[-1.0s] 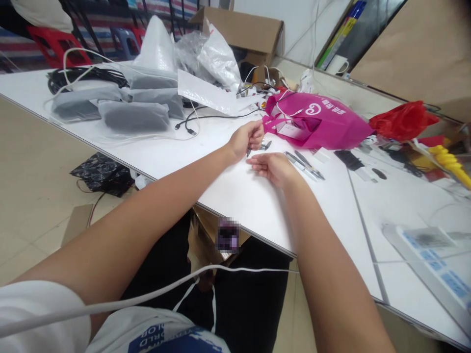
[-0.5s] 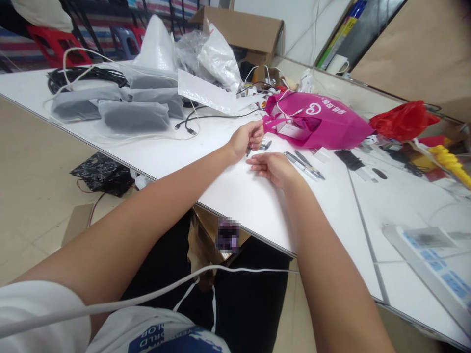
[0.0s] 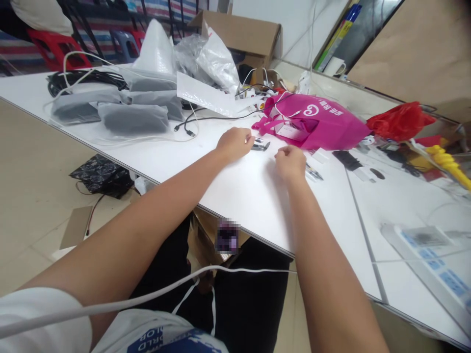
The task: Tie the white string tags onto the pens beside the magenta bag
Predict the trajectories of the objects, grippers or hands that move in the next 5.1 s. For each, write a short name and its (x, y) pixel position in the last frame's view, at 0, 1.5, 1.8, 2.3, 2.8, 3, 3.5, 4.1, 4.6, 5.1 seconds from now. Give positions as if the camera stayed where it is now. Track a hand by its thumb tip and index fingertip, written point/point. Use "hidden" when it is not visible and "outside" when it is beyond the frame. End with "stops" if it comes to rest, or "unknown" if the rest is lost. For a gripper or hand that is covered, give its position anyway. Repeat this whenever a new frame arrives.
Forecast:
thin black pen refill: hidden (256, 144) (261, 144) (271, 144) (277, 142) (274, 143) (271, 142) (269, 138) (268, 136) (253, 140)
left hand: (252, 138)/(248, 146) (243, 145)/(243, 146) (254, 143)/(253, 143) (261, 148)/(259, 147) (267, 138)/(258, 152) (268, 145)/(258, 155) (270, 147)/(268, 154) (269, 143)/(270, 151) (265, 138)/(263, 147) (251, 127)/(248, 137)
right hand: (281, 155)/(275, 153) (273, 155)/(269, 156) (282, 140)/(279, 146) (279, 139)/(279, 143) (288, 130)/(287, 144) (277, 130)/(280, 145) (266, 134)/(274, 147) (265, 133)/(271, 142) (266, 141)/(267, 140) (256, 157)/(254, 145)

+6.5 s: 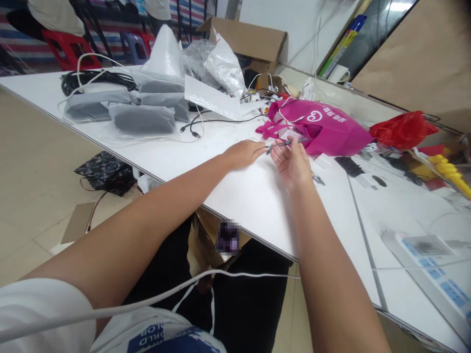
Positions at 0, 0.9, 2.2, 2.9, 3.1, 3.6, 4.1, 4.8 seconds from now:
clear pen with grey grip: (283, 144) (276, 145) (273, 145) (272, 148) (271, 151) (273, 148) (274, 145) (280, 145)
left hand: (266, 150)/(262, 157) (267, 150)/(266, 156) (270, 150)/(270, 154) (271, 152)/(272, 150) (272, 154)/(271, 152) (270, 152)/(271, 154) (271, 151)/(271, 155) (275, 151)/(270, 160)
right hand: (293, 130)/(287, 139) (280, 134)/(277, 139) (267, 138)/(274, 151) (273, 135)/(278, 152) (269, 137)/(277, 154) (271, 138)/(275, 150) (269, 138)/(275, 153) (278, 133)/(280, 150)

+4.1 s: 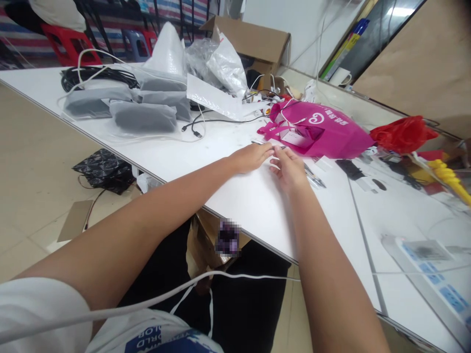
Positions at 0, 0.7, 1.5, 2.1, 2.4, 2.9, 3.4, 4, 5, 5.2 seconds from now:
clear pen with grey grip: (277, 147) (283, 147) (283, 145) (297, 145) (322, 150) (303, 165) (308, 169) stops
left hand: (273, 152)/(273, 156) (277, 152)/(271, 162) (276, 161)/(273, 168) (280, 157)/(276, 163) (262, 143)/(262, 148) (253, 150)/(257, 145) (252, 152)/(258, 148) (259, 153)/(263, 139) (257, 147)/(260, 144) (258, 147)/(260, 148)
right hand: (272, 139)/(277, 155) (281, 134)/(282, 151) (276, 141)/(281, 154) (299, 136)/(295, 149) (321, 150)/(315, 151) (295, 170)/(293, 162) (269, 161)/(268, 149) (267, 158)/(269, 151) stops

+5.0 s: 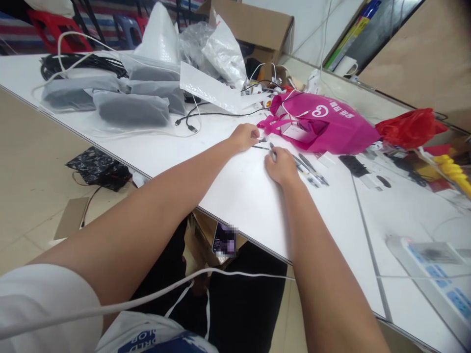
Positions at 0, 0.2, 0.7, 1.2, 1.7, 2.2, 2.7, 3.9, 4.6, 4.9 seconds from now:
thin black pen refill: (261, 140) (261, 141) (262, 141) (272, 136) (279, 140) (287, 139) (288, 144) (289, 141) (285, 125) (288, 133)
left hand: (256, 142)/(260, 140) (257, 142)/(259, 143) (257, 142)/(255, 149) (268, 142)/(271, 142) (280, 144)/(282, 144) (278, 142)/(282, 143) (279, 153)/(276, 158) (282, 150)/(283, 148) (286, 122)/(277, 136) (294, 133)/(279, 147)
right hand: (268, 156)/(269, 149) (268, 156)/(268, 150) (270, 154)/(269, 149) (278, 141)/(275, 144) (278, 135)/(280, 145) (308, 134)/(299, 142) (312, 130)/(306, 136) (312, 128)/(309, 136) (309, 126)/(306, 134) (298, 126)/(295, 132)

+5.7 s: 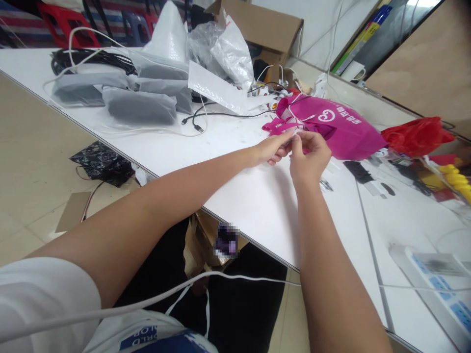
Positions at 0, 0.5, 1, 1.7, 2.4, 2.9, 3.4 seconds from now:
thin black pen refill: hidden hidden (263, 152) (268, 154) (273, 153) (281, 149) (296, 143)
left hand: (307, 120)/(284, 148) (308, 113)/(286, 145) (287, 121)/(267, 132) (258, 155)/(260, 152) (261, 159)/(262, 155) (274, 153)/(272, 151) (289, 140)/(277, 153)

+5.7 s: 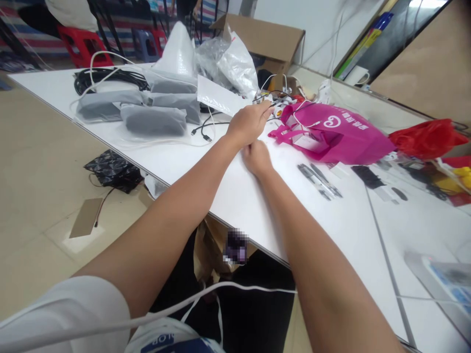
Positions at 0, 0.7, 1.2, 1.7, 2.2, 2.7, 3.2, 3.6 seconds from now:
thin black pen refill: hidden (301, 152) (300, 155) (296, 156) (292, 155) stops
left hand: (274, 108)/(270, 120) (291, 151)/(287, 155) (287, 160)/(282, 162) (285, 160)/(280, 163) (286, 159)/(280, 163) (286, 160)/(282, 163) stops

